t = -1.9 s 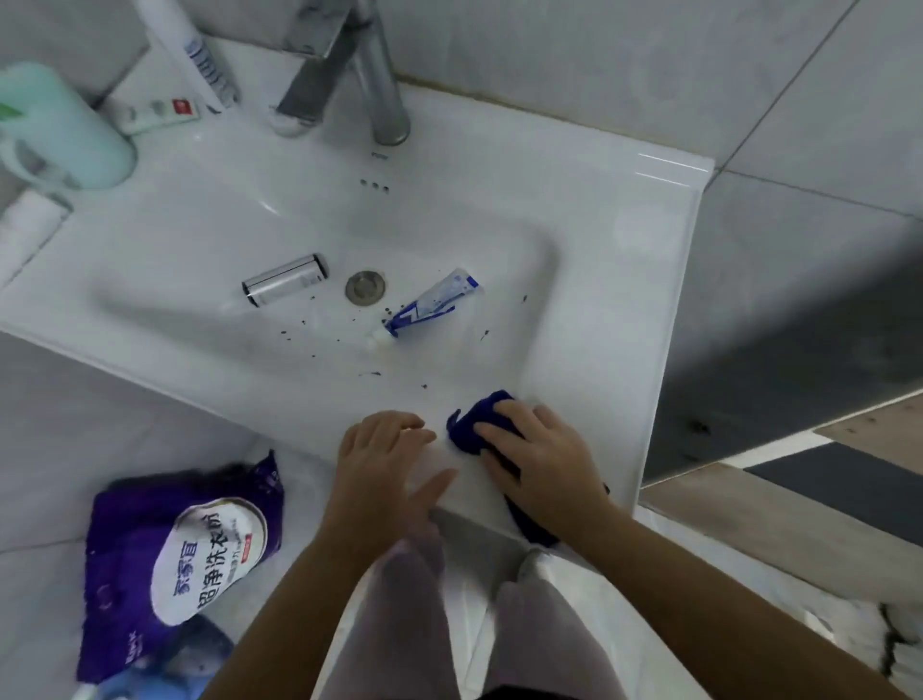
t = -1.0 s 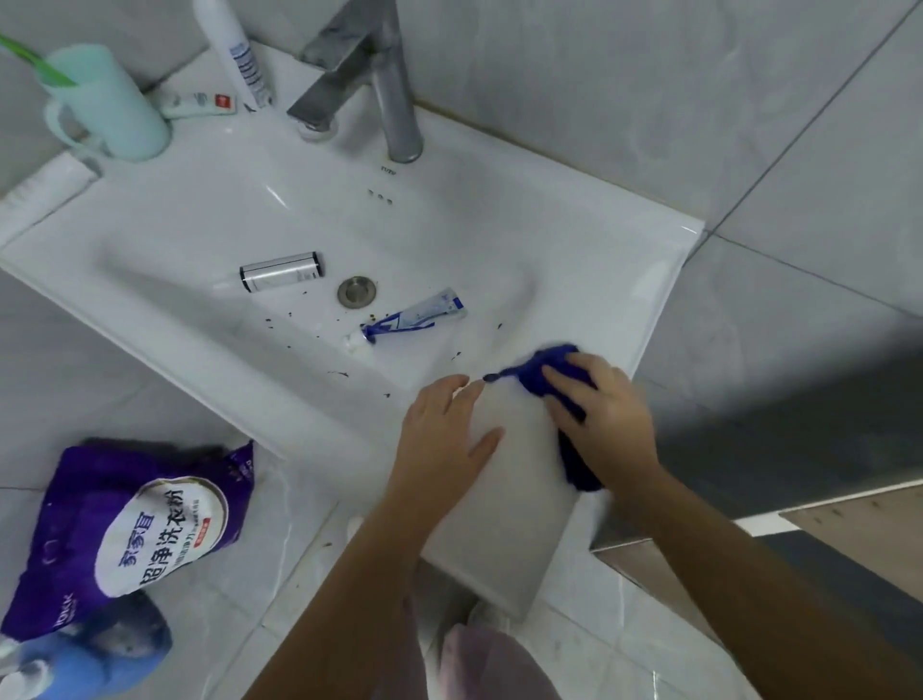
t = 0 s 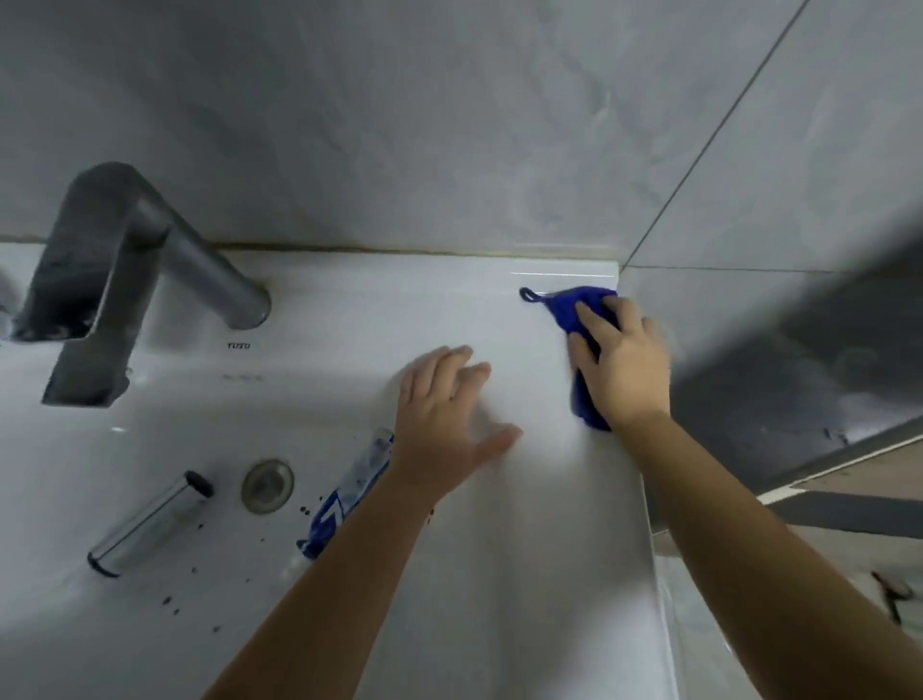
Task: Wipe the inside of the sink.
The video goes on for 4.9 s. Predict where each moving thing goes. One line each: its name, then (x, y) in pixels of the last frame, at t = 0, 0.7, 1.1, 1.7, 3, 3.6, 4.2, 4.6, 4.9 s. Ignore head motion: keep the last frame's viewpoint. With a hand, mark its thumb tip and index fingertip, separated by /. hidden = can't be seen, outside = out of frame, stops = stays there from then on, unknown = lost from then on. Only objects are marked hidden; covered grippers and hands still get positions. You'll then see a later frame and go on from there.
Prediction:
blue cleaning cloth: (584, 339) (563, 363) (568, 300) (456, 295) (349, 333) (298, 353) (299, 337) (310, 318) (520, 340)
left hand: (516, 414)/(480, 370) (521, 412)/(480, 372) (504, 406)/(470, 359) (376, 406)/(351, 359) (327, 416)/(299, 367) (287, 450)/(261, 415) (301, 439)/(277, 407) (321, 416)/(300, 383) (369, 408)/(353, 363)
right hand: (579, 334)/(584, 307) (551, 346)/(552, 320) (559, 293)/(567, 263) (442, 282)/(451, 255) (332, 331)/(327, 305) (279, 363)/(269, 345) (283, 345)/(284, 324) (282, 321)/(280, 306) (502, 327)/(499, 302)

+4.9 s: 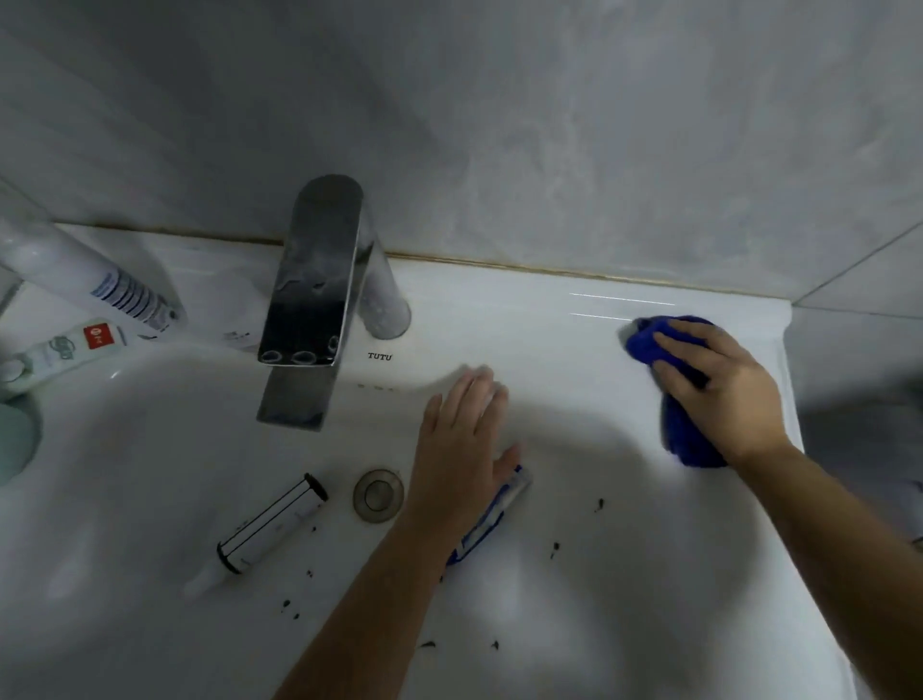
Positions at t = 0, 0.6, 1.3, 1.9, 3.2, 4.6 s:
blue cleaning cloth: (678, 378) (737, 439) (721, 482) (698, 506) (599, 601) (628, 566)
blue and white toothpaste tube: (487, 520) (487, 520) (487, 520) (487, 520) (479, 513) (697, 345)
left hand: (513, 434)/(496, 385) (587, 416)/(569, 376) (585, 418)/(566, 375) (533, 635)/(507, 579) (440, 558)/(435, 557) (484, 500)/(471, 463)
right hand: (657, 362)/(653, 334) (719, 417)/(728, 391) (700, 457)/(697, 429) (677, 488)/(676, 453) (593, 557)/(596, 513) (627, 510)/(628, 472)

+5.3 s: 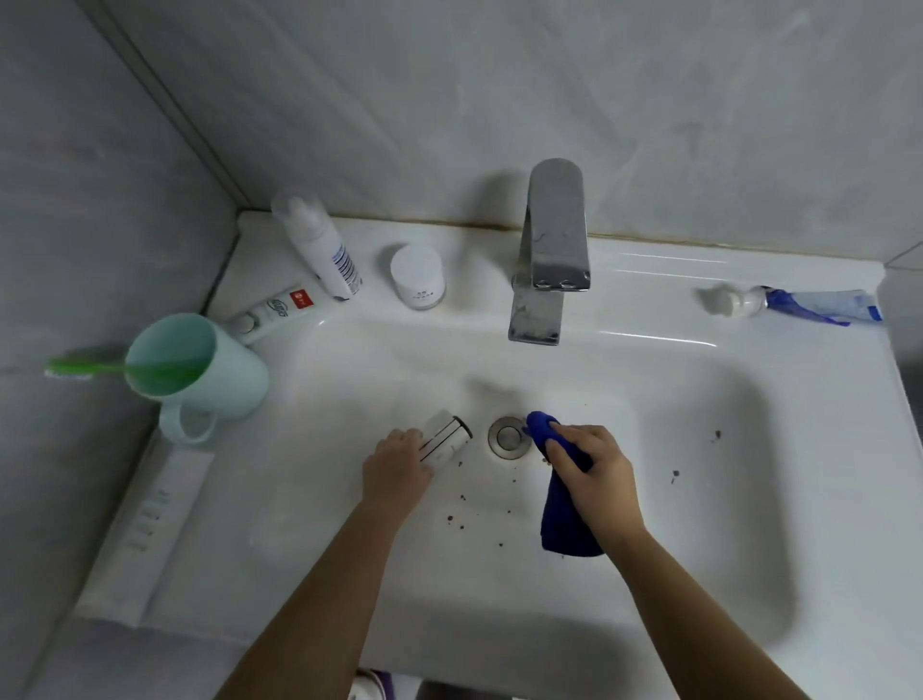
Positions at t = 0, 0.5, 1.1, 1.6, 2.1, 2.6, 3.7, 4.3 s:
blue cleaning cloth: (562, 488) (640, 516) outside outside outside outside (675, 634) (718, 625)
white pump bottle with black trim: (436, 445) (490, 458) (808, 429) (892, 399) (885, 370) (867, 355) (847, 360) (847, 360)
left hand: (425, 457)/(416, 429) (487, 490)/(476, 446) (810, 460)/(807, 414) (910, 406)/outside outside outside (566, 645)/(531, 613) (565, 640)/(533, 608)
right hand: (552, 443)/(548, 431) (639, 464)/(631, 448) outside outside outside outside (629, 580)/(617, 567) (656, 576)/(639, 554)

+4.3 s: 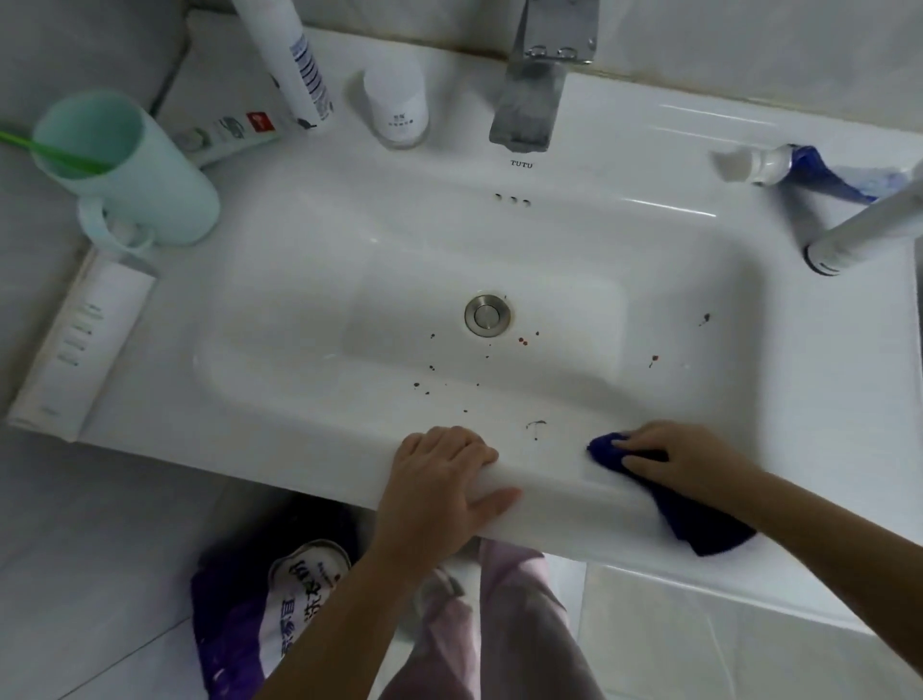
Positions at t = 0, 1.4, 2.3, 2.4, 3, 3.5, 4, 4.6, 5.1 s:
blue cleaning cloth: (672, 494) (587, 482) (519, 442) (485, 415) (428, 432) (456, 414) (458, 442) (456, 436) (434, 428)
left hand: (518, 485)/(490, 461) (378, 446)/(356, 430) (381, 444)/(357, 428) (381, 443)/(357, 425) (280, 424)/(259, 405) (278, 420)/(261, 404) (276, 420)/(258, 405) (274, 418)/(257, 406) (266, 415)/(256, 405)
right hand: (618, 448)/(605, 431) (541, 439)/(533, 429) (482, 416)/(470, 402) (454, 387)/(448, 371) (384, 412)/(370, 401) (411, 394)/(394, 394) (420, 407)/(414, 397) (426, 398)/(421, 397) (394, 397)/(387, 393)

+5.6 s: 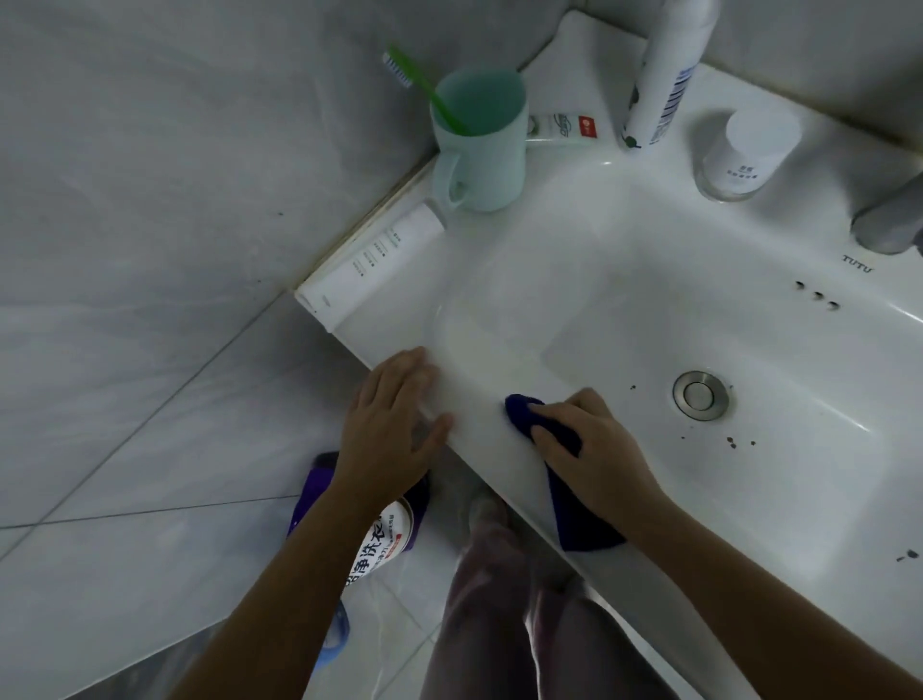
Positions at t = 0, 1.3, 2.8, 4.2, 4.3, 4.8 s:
blue cleaning cloth: (562, 476) (540, 401) (544, 377) (537, 350) (522, 374) (577, 377)
left hand: (450, 407)/(433, 371) (480, 359)/(475, 320) (470, 336)/(445, 283) (476, 346)/(447, 285) (476, 344)/(446, 285) (482, 336)/(459, 283)
right hand: (533, 421)/(528, 393) (526, 366)/(528, 353) (528, 362)/(522, 345) (530, 317)/(538, 301) (501, 361)/(498, 341) (571, 353)/(575, 332)

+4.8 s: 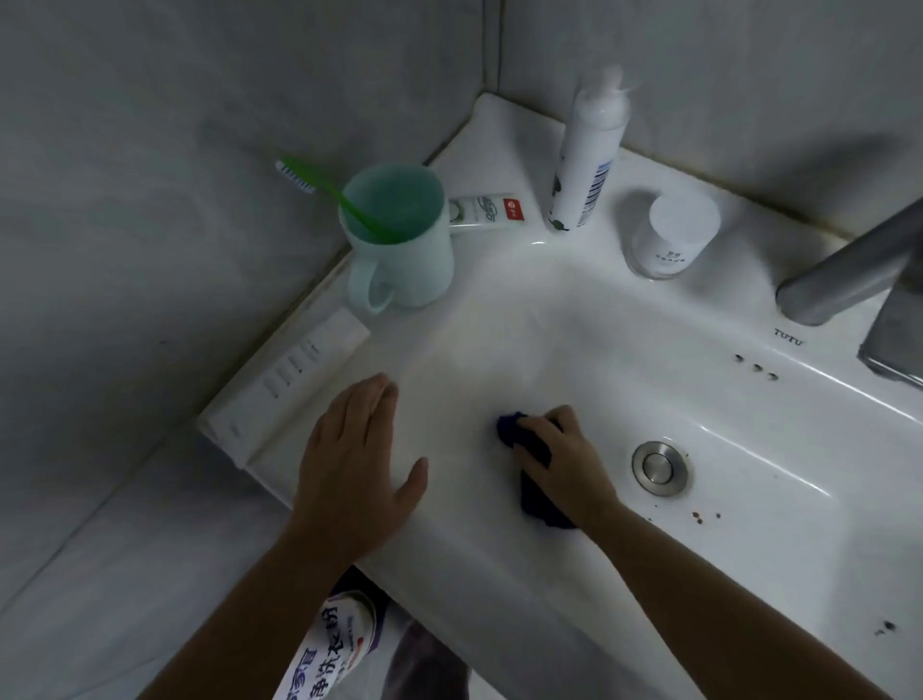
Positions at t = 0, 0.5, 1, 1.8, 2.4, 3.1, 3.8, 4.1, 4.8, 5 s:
blue cleaning cloth: (532, 468) (542, 357) (567, 372) (579, 330) (637, 369) (611, 410) (715, 394) (690, 344) (774, 496) (728, 473)
left hand: (423, 455)/(390, 392) (463, 375)/(459, 313) (465, 377)/(460, 316) (466, 374)/(460, 315) (469, 377)/(461, 319) (548, 419)/(532, 377) (587, 412)/(588, 386) (589, 418)/(590, 390) (593, 416)/(588, 391) (627, 434)/(617, 409)
right hand: (522, 442)/(524, 418) (538, 344)/(554, 324) (564, 358)/(574, 341) (578, 320)/(582, 300) (635, 353)/(640, 333) (606, 380)/(612, 377) (715, 388)/(720, 362) (691, 327)/(700, 312) (756, 463)/(760, 450) (717, 448)/(721, 437)

